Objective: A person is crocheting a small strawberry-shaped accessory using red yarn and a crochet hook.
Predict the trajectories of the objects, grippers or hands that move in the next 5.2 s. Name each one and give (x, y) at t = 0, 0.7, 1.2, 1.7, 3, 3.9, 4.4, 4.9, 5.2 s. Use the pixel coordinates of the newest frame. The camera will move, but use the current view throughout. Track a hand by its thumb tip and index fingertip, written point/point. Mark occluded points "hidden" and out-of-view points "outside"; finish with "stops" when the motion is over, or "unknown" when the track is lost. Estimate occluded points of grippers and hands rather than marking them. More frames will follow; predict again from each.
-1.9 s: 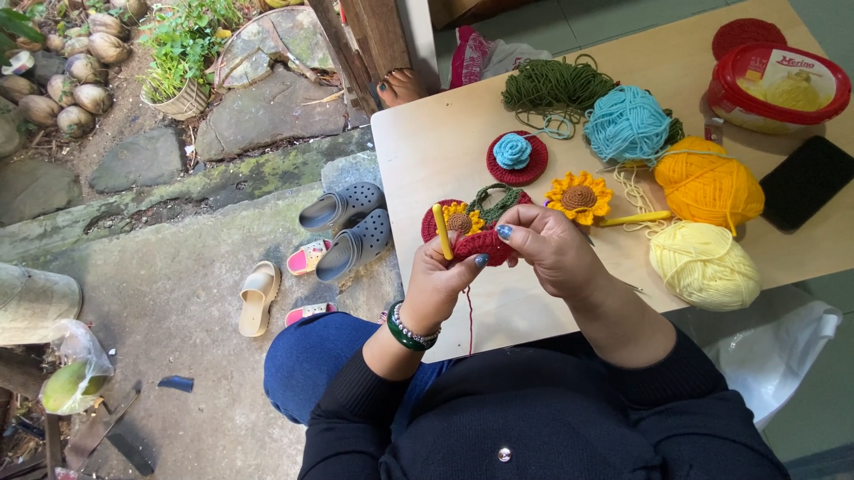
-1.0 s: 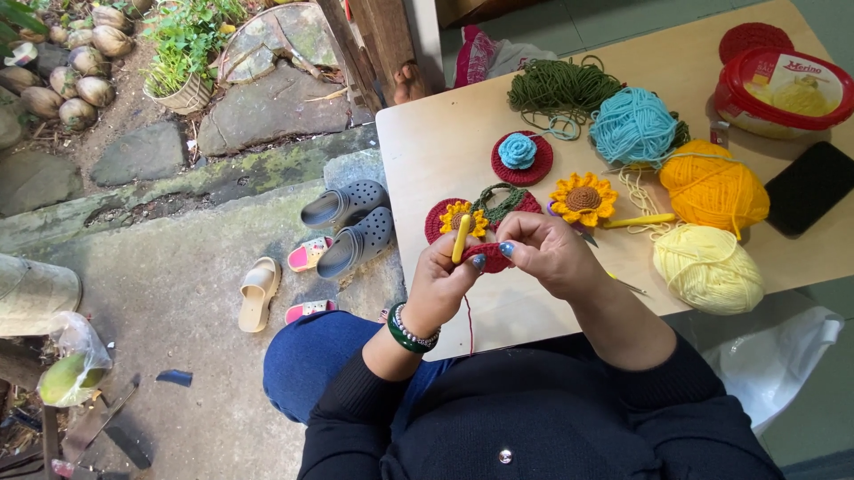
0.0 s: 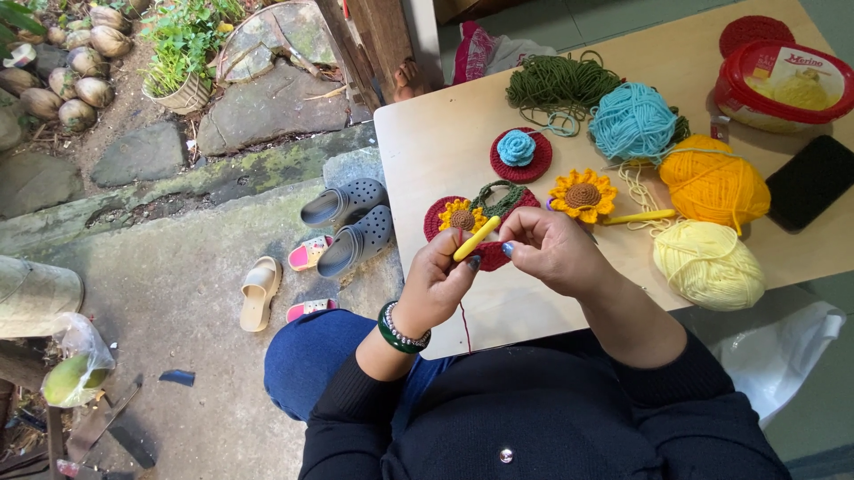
yellow crochet hook: (471, 244) (461, 236) (478, 229) (482, 228) (482, 223) (491, 225) (502, 230) (515, 230) (525, 223)
small red crochet piece with trailing yarn: (490, 256) (485, 261) (482, 254) (481, 263) (474, 269) (480, 267) (480, 260) (478, 248) (479, 243)
left hand: (472, 258)/(477, 254) (465, 264)/(476, 257) (463, 256)/(474, 252) (464, 259)/(470, 254) (455, 256)/(467, 249) (465, 270)/(486, 227) (477, 265)/(495, 219) (484, 251)/(473, 197) (487, 246)/(479, 213)
right hand: (506, 249)/(499, 244) (501, 254)/(492, 250) (500, 251)/(488, 243) (490, 257)/(479, 251) (481, 263)/(471, 256) (487, 258)/(480, 249) (478, 246)/(474, 233) (495, 228)/(495, 221) (513, 222)/(509, 212)

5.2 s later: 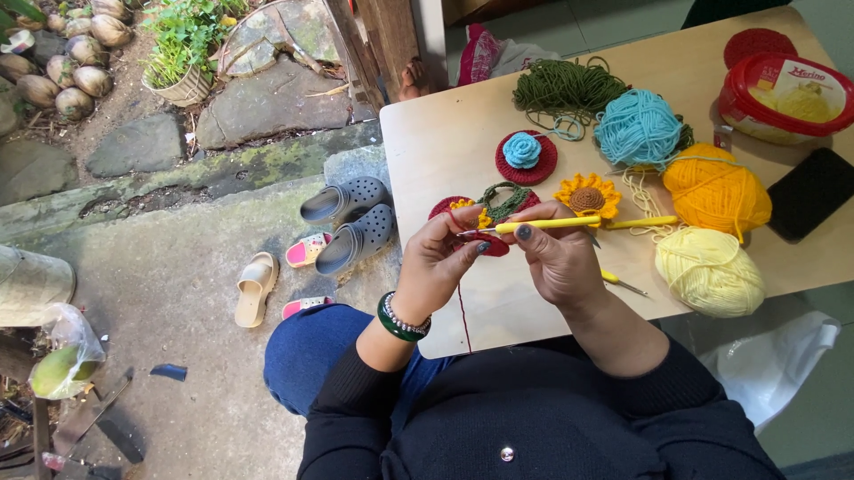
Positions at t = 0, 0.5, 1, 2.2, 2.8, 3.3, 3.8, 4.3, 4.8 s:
yellow crochet hook: (531, 225) (574, 225) (559, 248) (535, 227) (541, 233) (539, 233) (542, 232) (533, 239) (543, 234)
small red crochet piece with trailing yarn: (486, 244) (486, 239) (478, 243) (496, 260) (495, 249) (492, 250) (494, 253) (497, 256) (512, 257)
left hand: (493, 247)/(486, 213) (489, 243)/(480, 208) (486, 241)/(478, 231) (481, 248)/(466, 218) (489, 249)/(468, 216) (481, 245)/(465, 217) (480, 248)/(463, 215) (483, 248)/(462, 202) (461, 228)/(460, 188)
right hand: (520, 224)/(516, 214) (539, 220)/(539, 228) (533, 232)/(536, 244) (501, 244)/(514, 220) (508, 246)/(522, 223) (505, 248)/(517, 225) (509, 246)/(520, 220) (504, 246)/(499, 231) (515, 244)/(509, 233)

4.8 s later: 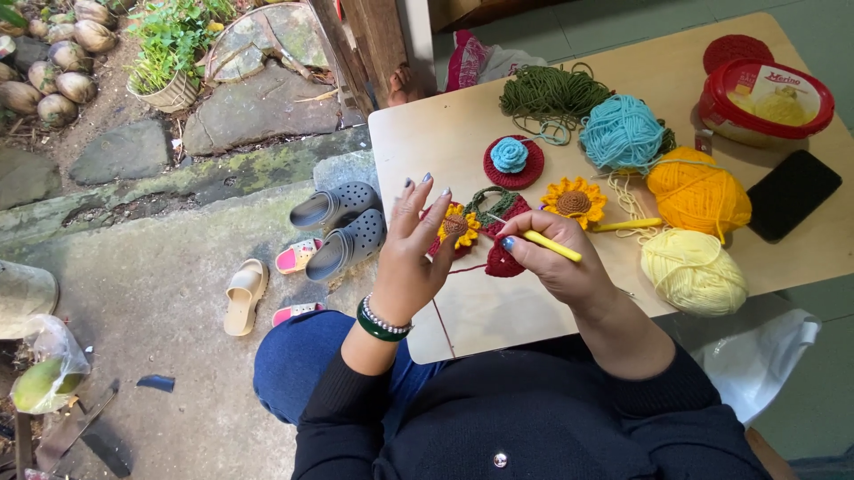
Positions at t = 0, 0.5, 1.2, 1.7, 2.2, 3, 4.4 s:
yellow crochet hook: (534, 237) (541, 239) (552, 237) (576, 212) (589, 228) (538, 256) (584, 243)
small red crochet piece with trailing yarn: (503, 260) (511, 262) (520, 261) (535, 233) (560, 264) (507, 272) (501, 264)
left hand: (452, 232)/(451, 192) (426, 215)/(444, 224) (406, 204)/(426, 216) (471, 243)/(490, 219) (507, 308)/(504, 275) (497, 342)/(507, 232) (502, 260)/(508, 237)
right hand: (506, 247)/(500, 236) (516, 249)/(510, 242) (524, 245)/(521, 236) (540, 211)/(541, 199) (557, 238)/(551, 226) (504, 268)/(511, 247) (572, 232)/(560, 204)

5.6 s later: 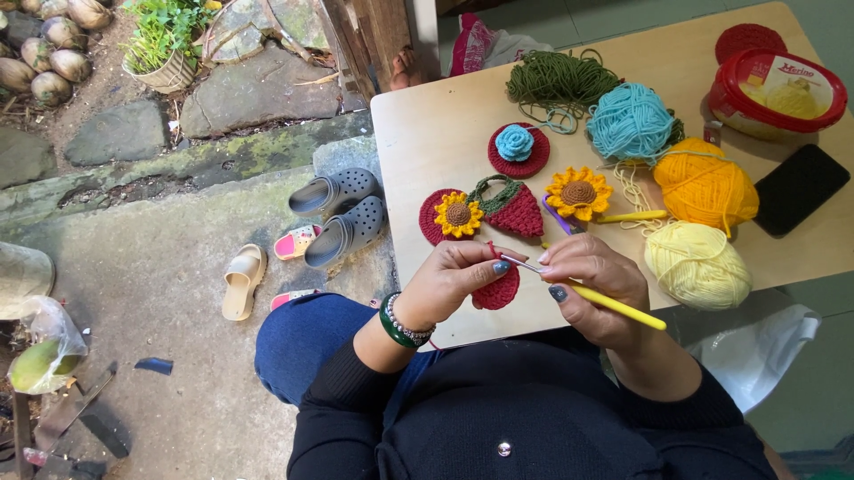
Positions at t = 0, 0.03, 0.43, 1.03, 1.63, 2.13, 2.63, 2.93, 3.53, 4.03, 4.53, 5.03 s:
yellow crochet hook: (580, 291) (580, 291) (579, 291) (558, 281) (553, 270) (561, 273) (561, 245) (590, 250) (595, 271) (547, 306) (557, 306) (561, 247)
small red crochet piece with trailing yarn: (495, 285) (495, 285) (496, 289) (499, 270) (504, 276) (502, 268) (511, 268) (510, 280) (501, 265) (505, 264) (493, 256) (505, 250)
left hand: (505, 268)/(517, 259) (505, 268)/(517, 259) (507, 272)/(518, 263) (513, 272)/(506, 218) (530, 293)/(518, 208) (519, 274)/(506, 212) (521, 269)/(518, 228) (518, 285)/(522, 238) (514, 274)/(516, 253) (516, 274)/(505, 215) (504, 262)/(506, 220) (516, 265)/(514, 262)
right hand: (549, 288)/(544, 276) (549, 288)/(543, 276) (549, 291)/(542, 279) (554, 275)/(534, 257) (544, 260)/(519, 252) (548, 263)/(530, 252) (573, 236)/(539, 236) (590, 237)/(558, 257) (577, 256)/(550, 265) (516, 289)/(511, 269) (530, 309)/(524, 290) (547, 238)/(533, 234)

